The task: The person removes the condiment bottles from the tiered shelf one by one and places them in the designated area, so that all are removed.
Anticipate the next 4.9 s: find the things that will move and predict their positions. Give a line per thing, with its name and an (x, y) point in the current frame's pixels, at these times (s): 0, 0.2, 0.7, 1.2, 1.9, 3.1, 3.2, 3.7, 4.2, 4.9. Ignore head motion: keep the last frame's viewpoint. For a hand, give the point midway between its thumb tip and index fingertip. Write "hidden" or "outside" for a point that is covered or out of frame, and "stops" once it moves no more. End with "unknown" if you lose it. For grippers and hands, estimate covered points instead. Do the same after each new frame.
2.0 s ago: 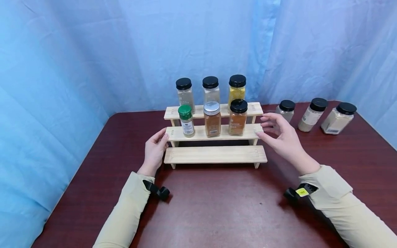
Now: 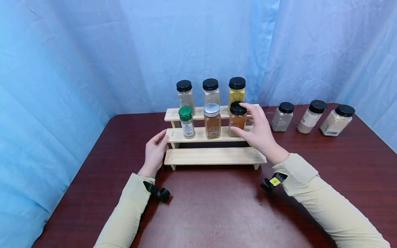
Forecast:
orange spice jar with black lid: (238, 119) (238, 119) (237, 119) (239, 120) (249, 123) (280, 131) (284, 132) (311, 136) (337, 139) (348, 138)
right hand: (238, 116) (238, 116) (237, 116) (240, 117) (250, 121) (283, 129) (288, 130) (315, 134) (340, 135) (353, 132)

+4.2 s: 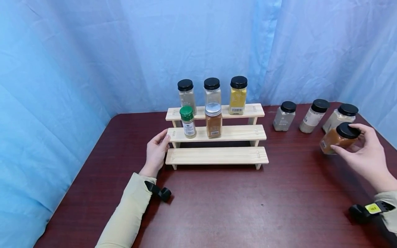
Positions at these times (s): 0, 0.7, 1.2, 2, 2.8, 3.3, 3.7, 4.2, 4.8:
orange spice jar with black lid: (339, 138) (351, 138) (352, 136) stops
right hand: (343, 135) (356, 132) (357, 129) (356, 128) (360, 126) (372, 120) (353, 120) (306, 127) (261, 132)

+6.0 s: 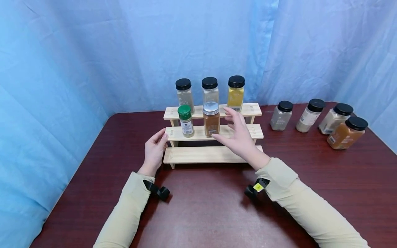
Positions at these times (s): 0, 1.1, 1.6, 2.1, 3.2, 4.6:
orange spice jar with silver lid: (212, 120) (212, 120) (211, 120) (211, 120) (230, 122) (278, 133)
right hand: (221, 121) (213, 118) (212, 117) (212, 117) (233, 121) (283, 133)

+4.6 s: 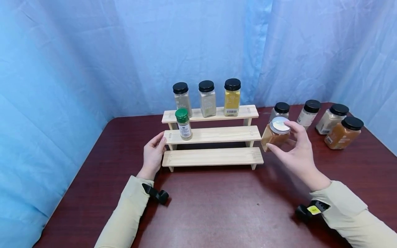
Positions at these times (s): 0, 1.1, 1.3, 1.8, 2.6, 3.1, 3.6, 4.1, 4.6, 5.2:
orange spice jar with silver lid: (275, 134) (309, 134) (310, 133) (312, 133) stops
right hand: (279, 134) (312, 129) (316, 129) (317, 128) (318, 128) (320, 128) (333, 128) (313, 133) (276, 134) (223, 128)

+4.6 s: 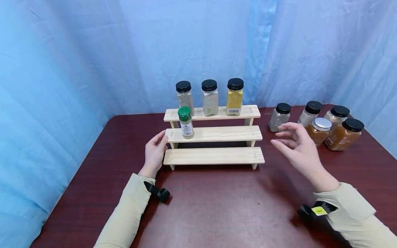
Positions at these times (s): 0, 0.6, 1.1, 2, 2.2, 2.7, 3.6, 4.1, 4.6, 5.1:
small spice bottle with green cap: (185, 123) (185, 123) (185, 123) (185, 123) (185, 123) (185, 122) (187, 123) (197, 125) (207, 132) (223, 139)
right hand: (278, 134) (225, 128) (203, 123) (188, 121) (188, 121) (188, 119) (191, 119) (202, 122) (212, 130) (228, 137)

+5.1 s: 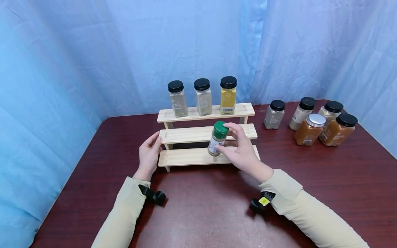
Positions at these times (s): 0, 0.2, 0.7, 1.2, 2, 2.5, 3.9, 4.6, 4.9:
small spice bottle with green cap: (218, 138) (224, 140) (241, 144) (260, 142) (279, 129) (278, 127) (280, 129) stops
right hand: (222, 136) (229, 137) (247, 142) (265, 139) (284, 126) (282, 123) (285, 125) (289, 120) (292, 115)

